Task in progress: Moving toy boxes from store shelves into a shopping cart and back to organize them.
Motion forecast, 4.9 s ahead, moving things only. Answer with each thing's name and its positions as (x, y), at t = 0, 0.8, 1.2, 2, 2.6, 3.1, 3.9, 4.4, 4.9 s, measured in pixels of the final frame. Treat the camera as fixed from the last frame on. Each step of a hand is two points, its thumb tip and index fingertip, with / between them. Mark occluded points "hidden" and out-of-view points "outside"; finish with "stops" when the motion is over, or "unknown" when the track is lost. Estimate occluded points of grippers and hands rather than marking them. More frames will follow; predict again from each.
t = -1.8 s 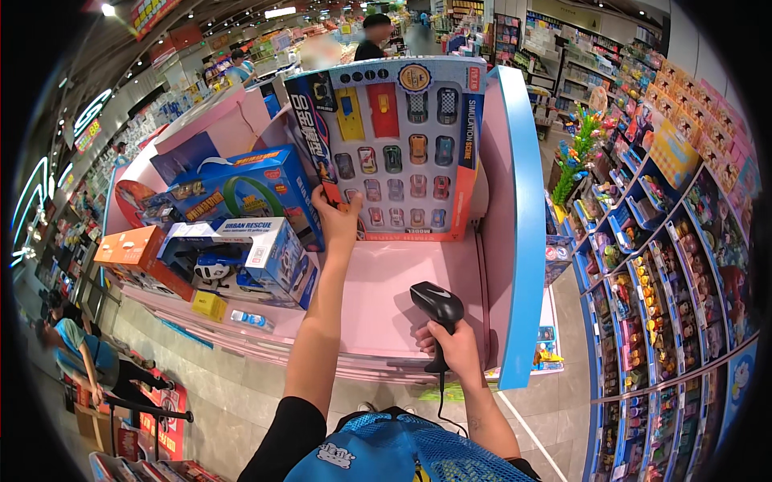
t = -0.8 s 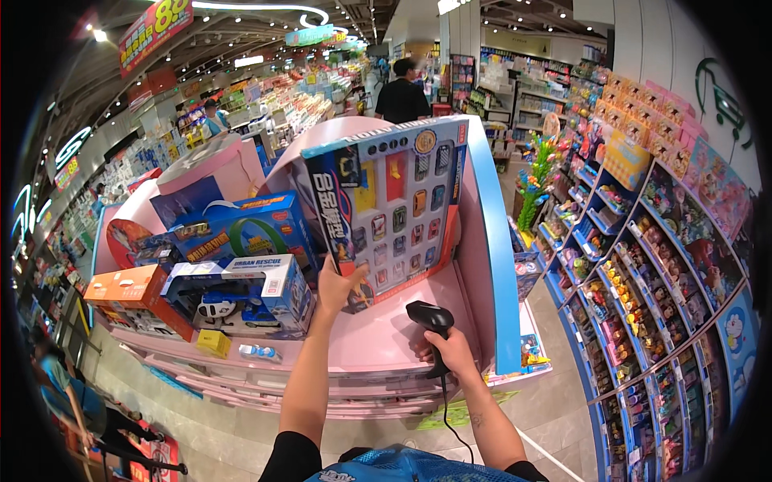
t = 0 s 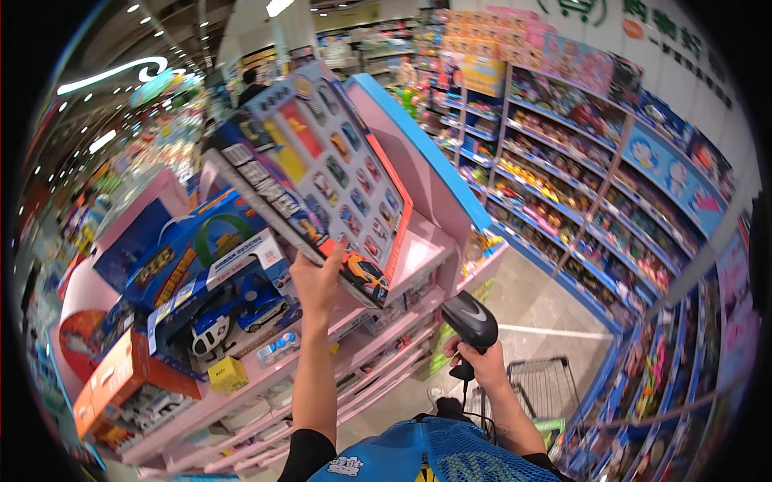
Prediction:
large toy car set box: (320, 181) (482, 270) (561, 294) (591, 305) (566, 331) (566, 367) (580, 386) (600, 390) (584, 396)
black barcode scanner: (470, 323) (580, 348) (619, 373) (589, 427) (621, 411) (615, 422) (602, 455) (595, 465) (575, 480)
left hand: (338, 245)/(332, 244) (454, 340)/(443, 309) (511, 339)/(517, 319) (556, 332)/(564, 319) (498, 388)/(511, 373) (405, 353)/(464, 332) (537, 367)/(529, 334) (562, 383)/(572, 361) (550, 397)/(563, 383)
right hand: (458, 346)/(455, 330) (555, 359)/(568, 337) (599, 383)/(607, 369) (566, 442)/(579, 430) (608, 414)/(608, 404) (600, 422)/(605, 414) (594, 451)/(594, 447) (587, 461)/(586, 459) (564, 474)/(564, 474)

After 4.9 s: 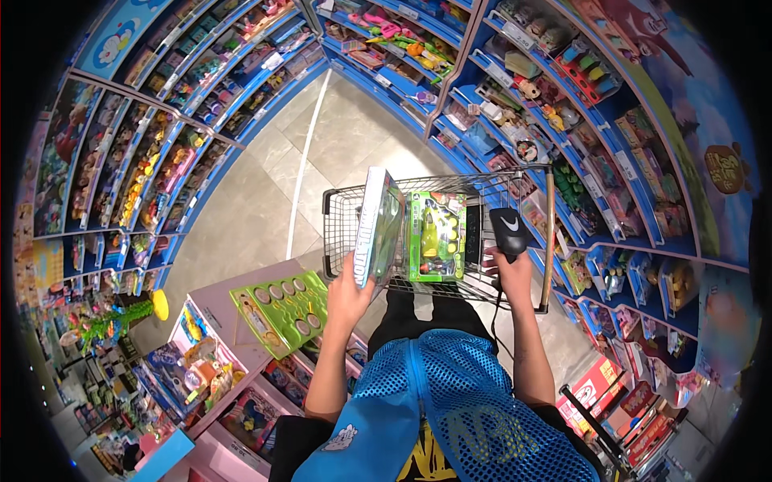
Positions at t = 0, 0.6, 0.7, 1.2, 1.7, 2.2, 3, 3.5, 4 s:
large toy car set box: (380, 227) (390, 218) (395, 221) (415, 227) (418, 229) (419, 229) (417, 244) stops
black barcode scanner: (509, 233) (495, 243) (496, 241) (496, 233) (484, 234) (482, 232) (454, 208) (338, 325) (336, 442)
left hand: (370, 278)/(353, 251) (392, 256)/(376, 237) (397, 258)/(380, 239) (417, 272)/(401, 250) (422, 271)/(403, 252) (433, 270)/(403, 256) (388, 302)/(387, 303) (362, 438)/(363, 434) outside
right hand: (494, 251)/(494, 245) (487, 263)/(486, 259) (489, 260)/(489, 255) (491, 249)/(491, 248) (481, 250)/(483, 249) (480, 248)/(481, 248) (456, 235)/(453, 233) (360, 340)/(359, 337) (360, 443)/(359, 442)

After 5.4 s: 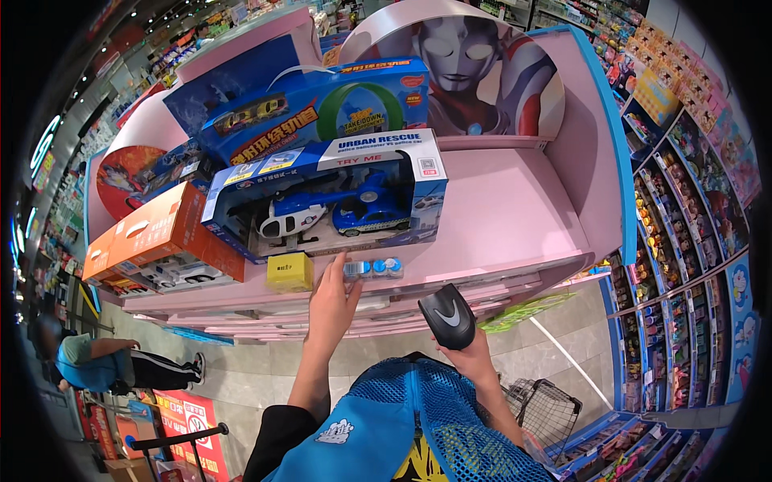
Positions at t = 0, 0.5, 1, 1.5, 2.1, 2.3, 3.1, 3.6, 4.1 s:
black barcode scanner: (448, 317) (445, 321) (404, 343) (438, 370) (477, 396) (499, 410) outside outside outside
small blue and white bottle pack: (373, 268) (372, 271) (370, 284) (383, 322) (435, 348) (465, 355) outside (505, 479) (509, 467)
left hand: (360, 285)/(346, 256) (361, 290)/(350, 272) (357, 309)/(352, 290) (368, 341)/(361, 329) (410, 351)/(411, 336) (443, 360)/(443, 346) outside/(522, 481) (501, 471)/(508, 471) (508, 459)/(513, 458)
right hand: (436, 348)/(440, 329) (438, 357)/(439, 340) (403, 378)/(406, 369) (418, 396)/(423, 380) (454, 422)/(472, 403) (479, 432)/(503, 410) outside outside outside/(499, 481)

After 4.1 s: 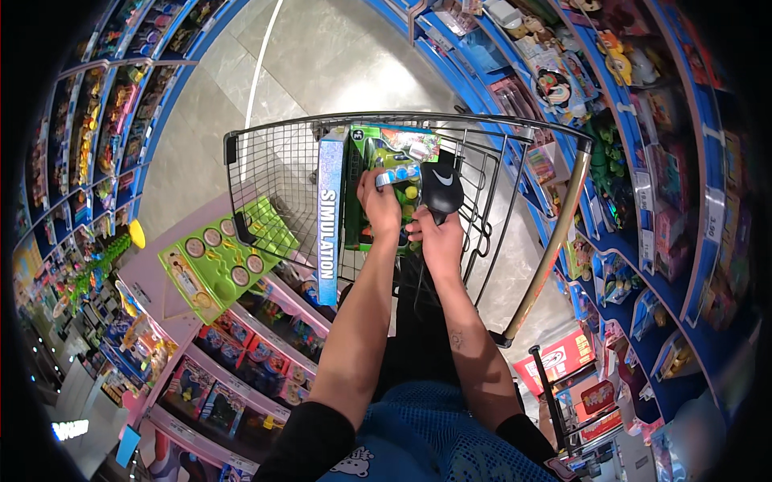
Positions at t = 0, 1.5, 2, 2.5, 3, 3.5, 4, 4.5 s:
black barcode scanner: (442, 188) (385, 288) (272, 390) (287, 448) (310, 467) (320, 472) (309, 468) (304, 473)
small yellow box: outside outside outside outside outside outside outside (296, 471)
left hand: (384, 183)/(380, 171) (338, 311)/(345, 308) (284, 422)/(288, 415) (323, 466)/(323, 464) outside outside outside (307, 472)/(296, 464)
right hand: (420, 207)/(424, 204) (402, 330)/(395, 304) (309, 411)/(296, 396) (310, 453)/(304, 450) (331, 472)/(322, 469) (338, 478)/(329, 473) (336, 475)/(322, 469) (330, 480)/(316, 475)

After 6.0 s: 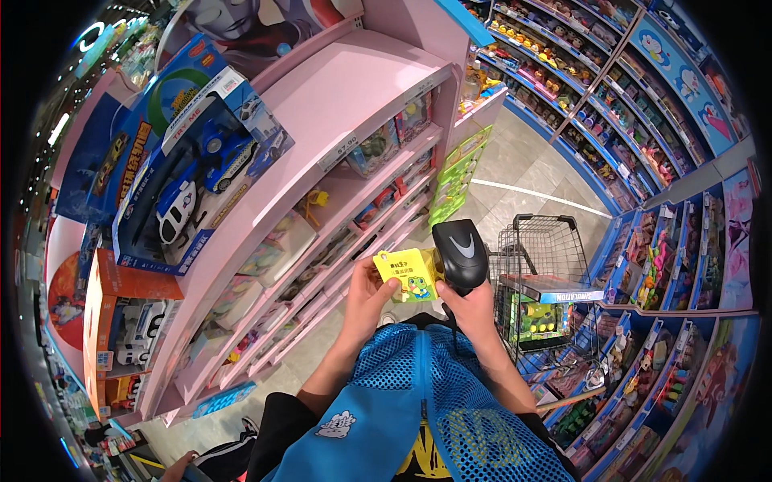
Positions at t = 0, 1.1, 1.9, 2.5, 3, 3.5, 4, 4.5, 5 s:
black barcode scanner: (460, 254) (467, 252) (493, 305) (573, 312) (580, 349) (557, 364) (546, 360) (537, 351) (543, 352)
small yellow box: (407, 275) (399, 266) (442, 252) (524, 293) (560, 337) (545, 344) (534, 331) (528, 318) (536, 319)
left hand: (394, 279)/(386, 260) (385, 261)/(390, 249) (453, 272)/(435, 238) (524, 308)/(532, 277) (554, 344)/(563, 333) (547, 346)/(555, 332) (529, 335)/(545, 321) (525, 314)/(539, 315) (530, 326)/(540, 316)
right hand: (438, 285)/(444, 267) (453, 282)/(453, 278) (496, 340)/(500, 309) (563, 324)/(561, 318) (567, 345)/(572, 343) (547, 359)/(549, 360) (539, 363)/(543, 362) (531, 356)/(534, 356) (537, 358)/(538, 358)

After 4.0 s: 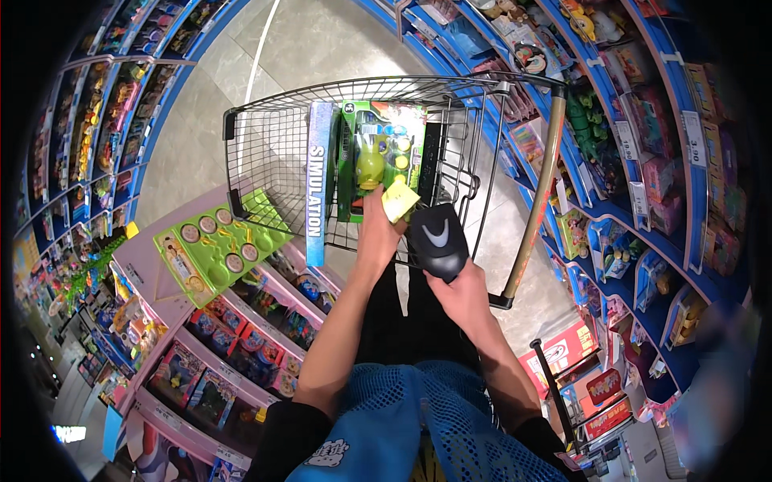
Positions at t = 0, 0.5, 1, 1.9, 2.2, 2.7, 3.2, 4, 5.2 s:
large toy car set box: (318, 181) (318, 181) (318, 181) (327, 172) (333, 172) (324, 186) (295, 205) (295, 205) hidden
black barcode scanner: (438, 241) (421, 235) (425, 234) (391, 227) (390, 226) (384, 222) (308, 266) (217, 379) (215, 403)
small yellow box: (398, 200) (385, 183) (382, 184) hidden hidden hidden hidden hidden hidden
left hand: (400, 219)/(383, 186) (372, 198)/(379, 170) (388, 208)/(375, 184) (334, 241)/(316, 230) (343, 241)/(324, 229) (333, 254)/(313, 245) (291, 332)/(291, 325) (242, 425)/(241, 418) (244, 470)/(246, 475)
right hand: (432, 269)/(439, 250) (421, 263)/(430, 243) (426, 264)/(433, 243) (401, 265)/(402, 241) (401, 264)/(400, 240) (393, 261)/(398, 239) (333, 294)/(334, 286) (242, 389)/(240, 386) (234, 409)/(230, 405)

